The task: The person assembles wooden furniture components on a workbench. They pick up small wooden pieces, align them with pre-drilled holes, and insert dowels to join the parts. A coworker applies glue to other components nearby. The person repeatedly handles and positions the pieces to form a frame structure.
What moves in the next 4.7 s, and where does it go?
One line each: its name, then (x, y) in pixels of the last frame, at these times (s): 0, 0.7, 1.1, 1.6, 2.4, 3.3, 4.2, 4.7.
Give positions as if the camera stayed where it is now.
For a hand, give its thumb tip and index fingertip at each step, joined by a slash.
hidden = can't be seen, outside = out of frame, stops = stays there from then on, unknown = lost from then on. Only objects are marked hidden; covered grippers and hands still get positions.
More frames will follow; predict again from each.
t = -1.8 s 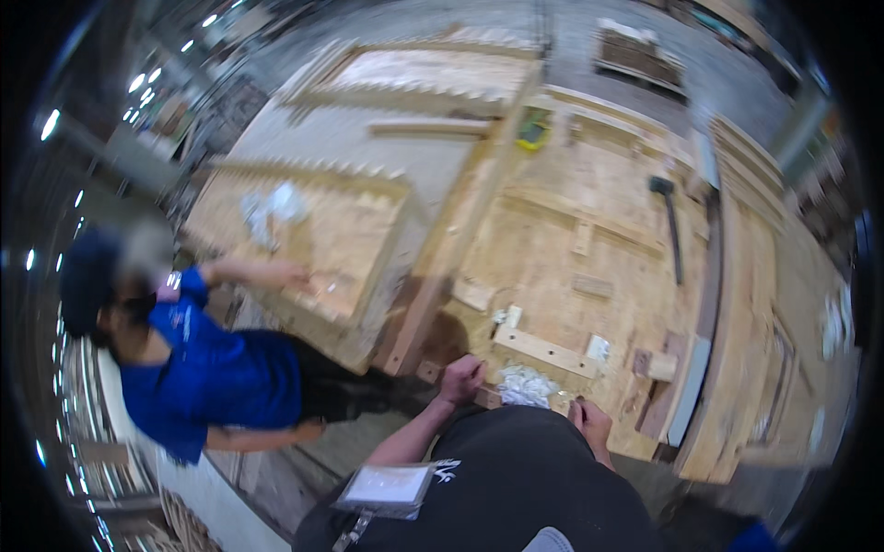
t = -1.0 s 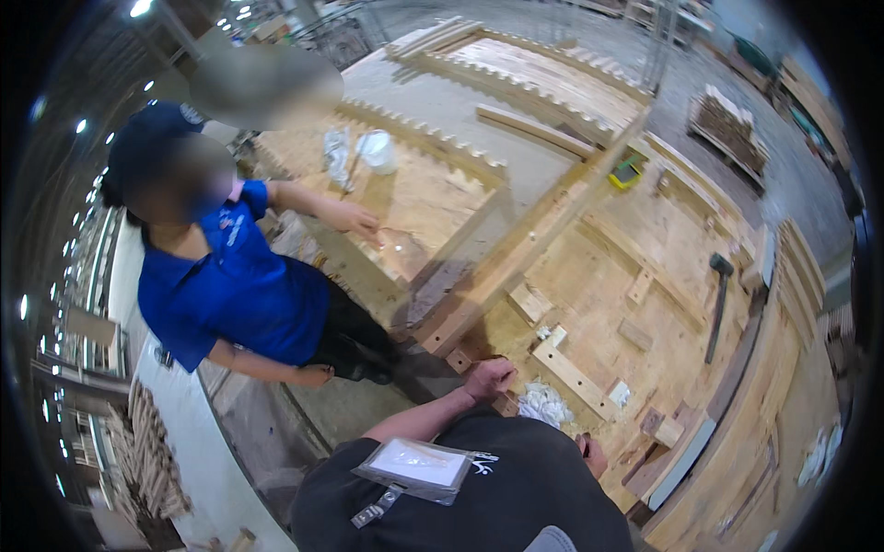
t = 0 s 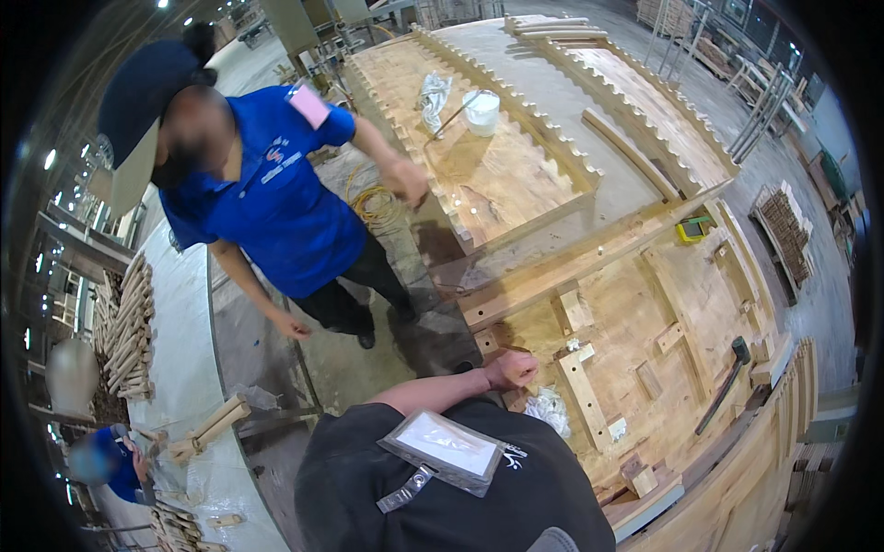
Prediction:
left hand: (535, 373)/(528, 372) (531, 375)/(523, 374) (532, 373)/(525, 373) (530, 373)/(522, 373) (530, 373)/(521, 372) (532, 371)/(522, 371) (545, 365)/(540, 365) (531, 257)/(525, 227)

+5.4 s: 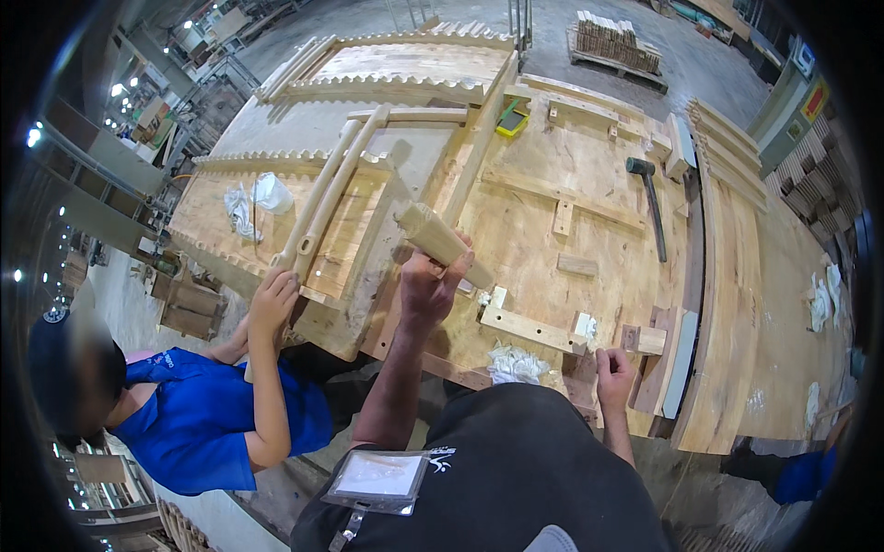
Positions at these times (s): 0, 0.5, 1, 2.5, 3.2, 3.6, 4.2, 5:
short wooden crossbar: (443, 244) (474, 256) (516, 259) (549, 315) stops
left hand: (465, 254)/(464, 246) (492, 273)/(490, 255) (514, 282)/(509, 253) (549, 349)/(549, 303) stops
right hand: (599, 351)/(600, 361) (611, 347)/(610, 356) (609, 346)/(607, 356) (562, 326)/(560, 309) (552, 320)/(557, 303) stops

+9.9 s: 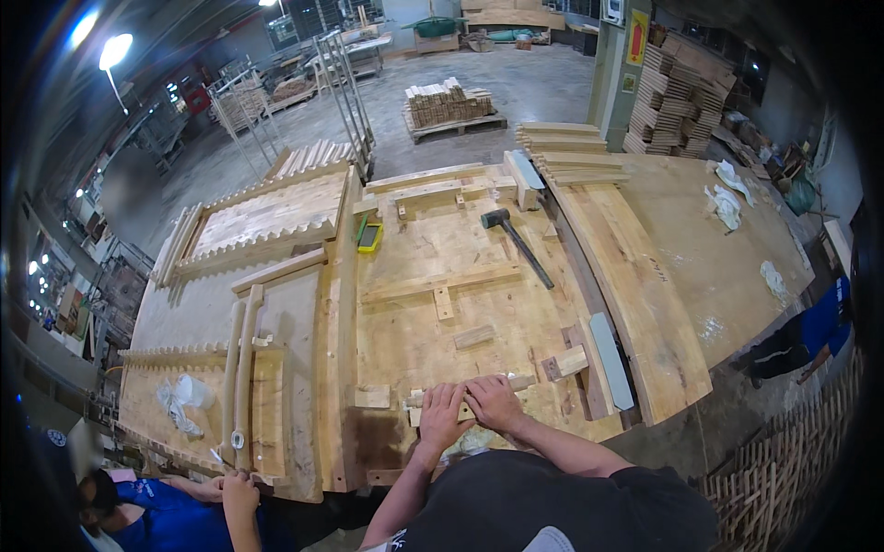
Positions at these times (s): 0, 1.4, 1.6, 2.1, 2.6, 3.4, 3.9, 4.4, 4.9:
short wooden crossbar: (471, 392) (463, 396) (465, 394) (463, 393) (459, 394) (454, 397) (472, 390) stops
long curved wooden leg with mortise: (242, 400) (242, 400) (242, 400) (242, 400) (242, 400) (258, 389) (456, 294) (524, 332) (534, 340)
long curved wooden leg with mortise: (228, 407) (228, 407) (228, 407) (228, 407) (228, 407) (223, 409) (430, 340) (400, 364) (398, 365)
left hand: (474, 420)/(462, 384) (478, 418)/(463, 382) (479, 416)/(464, 380) (480, 416)/(466, 380) (342, 453)/(330, 443) (254, 511)/(245, 506) (432, 422)/(425, 407) (405, 444)/(389, 425) (401, 438)/(395, 439)
right hand: (467, 400)/(468, 386) (470, 395)/(468, 380) (472, 393)/(469, 378) (474, 392)/(472, 377) (475, 393)/(474, 376) (471, 396)/(468, 381) (440, 377)/(444, 372) (541, 401)/(549, 396) (546, 394)/(557, 380)

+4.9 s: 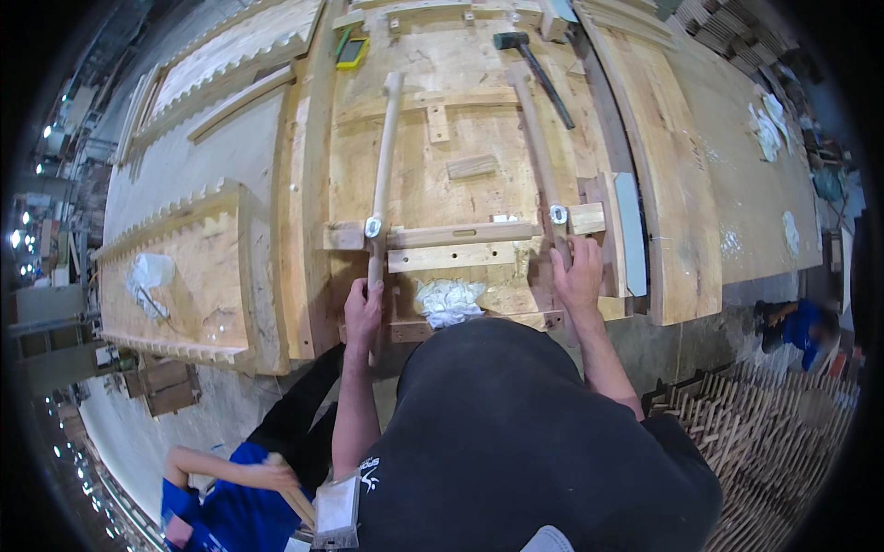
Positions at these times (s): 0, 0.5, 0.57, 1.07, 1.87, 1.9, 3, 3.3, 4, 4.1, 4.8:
long curved wooden leg with mortise: (548, 184) (547, 186) (547, 186) (547, 186) (547, 186) (547, 186) (537, 197) stops
long curved wooden leg with mortise: (380, 196) (372, 208) (370, 209) (370, 213) (369, 210) stops
left hand: (379, 284)/(373, 285) (382, 280)/(378, 288) (383, 282)/(378, 291) (381, 285)/(373, 293) (384, 298)/(359, 285) (386, 299)/(357, 283) (469, 269)/(456, 222) (470, 268)/(455, 222) (459, 276)/(449, 228) (461, 275)/(452, 227) (472, 268)/(462, 221)
right hand: (552, 252)/(567, 238) (459, 227)/(463, 223) (458, 228)/(462, 224) (445, 231)/(449, 230) (455, 231)/(450, 221) (461, 228)/(455, 215) (535, 276)/(550, 271) (542, 275)/(558, 254) (533, 282)/(549, 253) (534, 283)/(550, 254) (542, 277)/(559, 254)

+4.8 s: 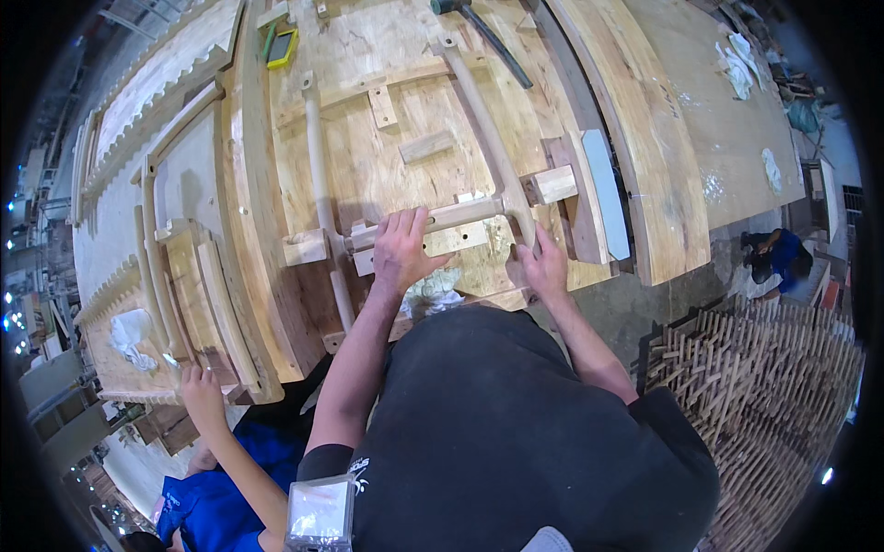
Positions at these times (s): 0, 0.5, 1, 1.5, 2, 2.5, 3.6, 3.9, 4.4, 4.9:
short wooden crossbar: (425, 222) (425, 222) (421, 223) (415, 223) (417, 224) (414, 225) (398, 214) (415, 203) (707, 126) (703, 126)
long curved wooden leg with mortise: (501, 166) (501, 163) (492, 165) (485, 166) (485, 168) (486, 167) (489, 155) (521, 155) (713, 219) (710, 180)
long curved wooden leg with mortise: (325, 211) (325, 211) (325, 211) (325, 211) (325, 211) (325, 211) (307, 192) (318, 172) (666, 36) (682, 68)
left hand: (445, 253)/(425, 207) (447, 252)/(426, 208) (446, 251)/(422, 210) (450, 251)/(422, 210) (450, 251)/(425, 208) (453, 252)/(425, 208) (329, 288)/(323, 290) (334, 281)/(334, 283) (347, 237)/(342, 201) (359, 293)/(353, 275)
right hand: (520, 249)/(534, 222) (520, 245)/(535, 233) (514, 247)/(529, 236) (506, 248)/(521, 239) (505, 249)/(520, 239) (506, 248)/(521, 239) (496, 259)/(501, 250) (515, 293)/(531, 283) (658, 229)/(657, 239) (707, 186)/(698, 185)

